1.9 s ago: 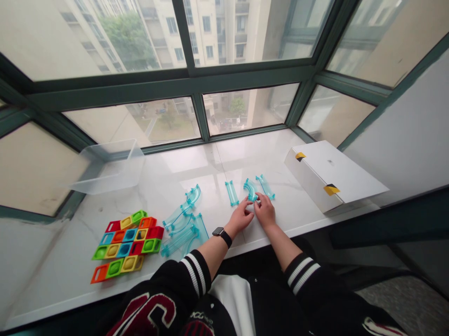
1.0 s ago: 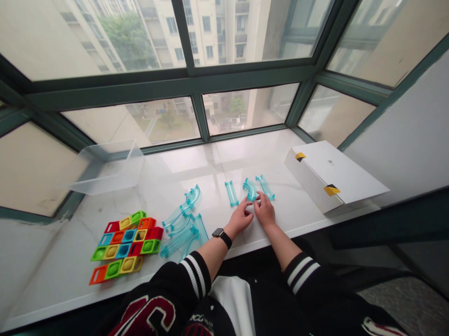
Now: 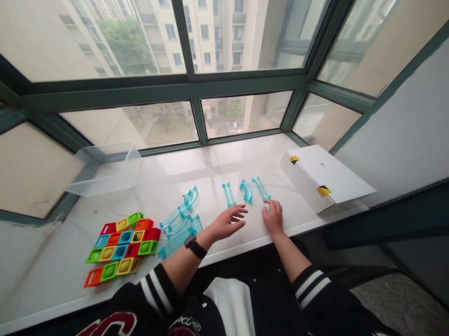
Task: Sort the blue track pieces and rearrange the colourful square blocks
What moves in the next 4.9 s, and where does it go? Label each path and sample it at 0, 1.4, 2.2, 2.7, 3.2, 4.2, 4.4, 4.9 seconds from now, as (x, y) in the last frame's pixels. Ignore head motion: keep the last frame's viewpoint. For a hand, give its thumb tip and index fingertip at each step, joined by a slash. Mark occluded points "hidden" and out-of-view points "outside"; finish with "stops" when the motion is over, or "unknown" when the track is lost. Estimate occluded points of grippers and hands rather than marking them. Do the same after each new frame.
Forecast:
straight blue track piece: (198, 225) (198, 225) (198, 225) (198, 225) (200, 232) (219, 228) (223, 222) (217, 225)
left hand: (244, 223)/(247, 214) (175, 260)/(179, 248) (181, 255)/(184, 245) (176, 256)/(177, 246) (191, 254)/(194, 240) (188, 250)/(194, 240) (193, 248)/(199, 239) (218, 253)/(223, 238)
right hand: (264, 207)/(263, 201) (261, 206)/(265, 197) (259, 207)/(261, 198) (262, 209)/(262, 202) (211, 251)/(201, 244) (233, 232)/(234, 231) (234, 231)/(235, 229) (229, 238)/(228, 234)

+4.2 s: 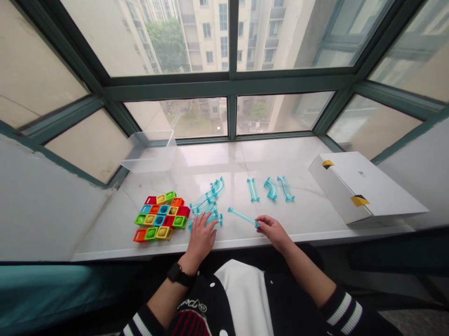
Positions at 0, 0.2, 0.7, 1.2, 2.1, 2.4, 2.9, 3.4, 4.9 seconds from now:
straight blue track piece: (243, 217) (246, 211) (242, 212) (245, 205) (252, 188) stops
left hand: (213, 229)/(219, 223) (219, 228)/(224, 222) (242, 236)/(248, 224) (247, 233)/(250, 219) (255, 211)/(253, 196) stops
right hand: (257, 221)/(256, 222) (258, 221)/(257, 220) (252, 225)/(251, 223) (254, 217)/(251, 215) (260, 197)/(257, 194) (260, 197)/(256, 194) (260, 197)/(256, 194) (260, 203)/(262, 192) (260, 205)/(259, 196)

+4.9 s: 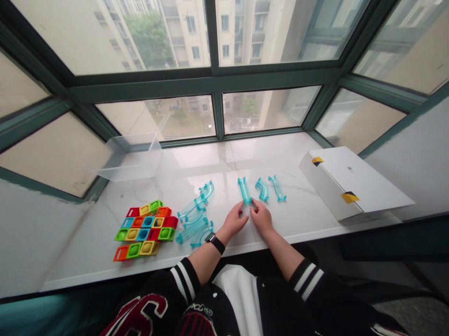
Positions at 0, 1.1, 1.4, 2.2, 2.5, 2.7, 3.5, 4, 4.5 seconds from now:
curved blue track piece: (202, 234) (202, 234) (202, 234) (202, 234) (204, 236) (207, 234) (234, 226) (230, 225) (229, 224)
left hand: (248, 217)/(245, 200) (247, 217)/(243, 201) (219, 215)/(218, 201) (196, 248)/(200, 244) (195, 250)/(199, 245) (194, 250)/(200, 244) (211, 248)/(215, 243) (227, 246)/(230, 235) (229, 249)/(231, 236)
right hand: (253, 208)/(251, 199) (253, 208)/(252, 198) (253, 208)/(252, 198) (223, 234)/(219, 217) (215, 234)/(211, 220) (219, 233)/(216, 224) (247, 234)/(247, 232) (243, 235)/(239, 234) (241, 235)/(236, 235)

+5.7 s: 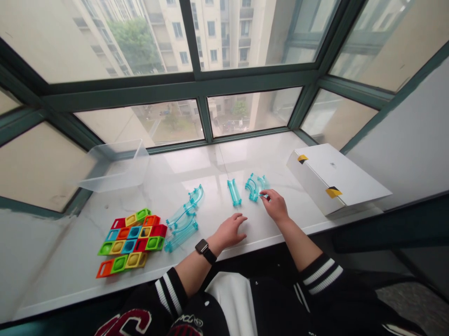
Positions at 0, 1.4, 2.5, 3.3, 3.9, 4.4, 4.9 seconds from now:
straight blue track piece: (182, 238) (182, 238) (182, 238) (182, 238) (182, 238) (186, 232) (193, 231)
straight blue track piece: (180, 234) (180, 234) (180, 234) (180, 234) (180, 234) (184, 229) (190, 228)
left hand: (245, 236)/(249, 219) (238, 250)/(244, 223) (238, 250)/(245, 223) (239, 244)/(242, 224) (175, 232)/(176, 223) (180, 238)/(183, 228) (191, 240)/(192, 236)
right hand: (263, 196)/(260, 195) (259, 197)/(256, 196) (260, 198)/(256, 193) (252, 218)/(246, 216) stops

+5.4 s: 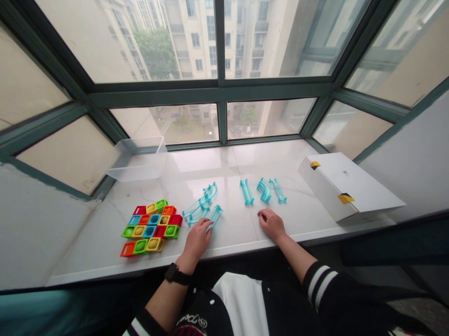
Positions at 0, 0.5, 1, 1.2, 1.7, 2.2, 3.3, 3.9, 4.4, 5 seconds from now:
wavy blue track piece: (194, 206) (194, 206) (194, 206) (199, 204) (202, 198) (196, 205) (266, 189) (280, 186) stops
left hand: (211, 227)/(215, 223) (210, 228)/(216, 222) (209, 223)/(212, 218) (199, 210)/(198, 201) (201, 205)/(202, 196) (201, 212)/(196, 204) (206, 224)/(208, 219) (204, 233)/(204, 225) stops
right hand: (263, 216)/(259, 216) (263, 216)/(259, 216) (263, 216)/(258, 216) (263, 216)/(258, 216) (263, 216)/(258, 216) (262, 216)/(258, 216) (269, 208)/(273, 200) (281, 193)/(287, 191) (279, 194)/(284, 192) (277, 194)/(283, 192)

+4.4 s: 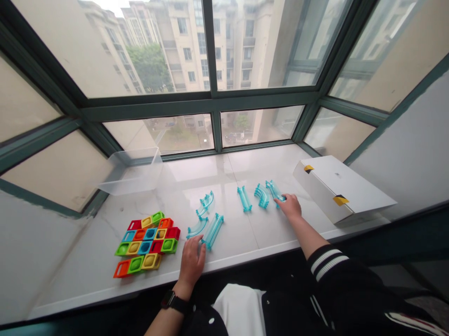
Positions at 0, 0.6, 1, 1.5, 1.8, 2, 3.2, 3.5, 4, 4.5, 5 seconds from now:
straight blue track piece: (215, 232) (215, 232) (215, 232) (215, 232) (215, 232) (215, 232) (217, 233) (221, 229) (229, 220) (240, 228) (233, 228)
left hand: (204, 245)/(204, 237) (204, 245)/(205, 237) (204, 245)/(205, 237) (204, 245)/(204, 237) (204, 244)/(205, 236) (204, 245)/(205, 236) (209, 247)/(210, 238) (209, 247)/(211, 240) (209, 246)/(210, 243) (206, 244)/(207, 239) (220, 246)/(223, 237)
right hand: (276, 199)/(282, 197) (274, 200)/(281, 196) (275, 201)/(281, 197) (276, 203)/(283, 196) (280, 214)/(287, 206) (271, 226)/(270, 219) (222, 245)/(214, 238) (224, 240)/(219, 234) (233, 237)/(231, 227) (247, 245)/(242, 235) (241, 241)/(235, 232)

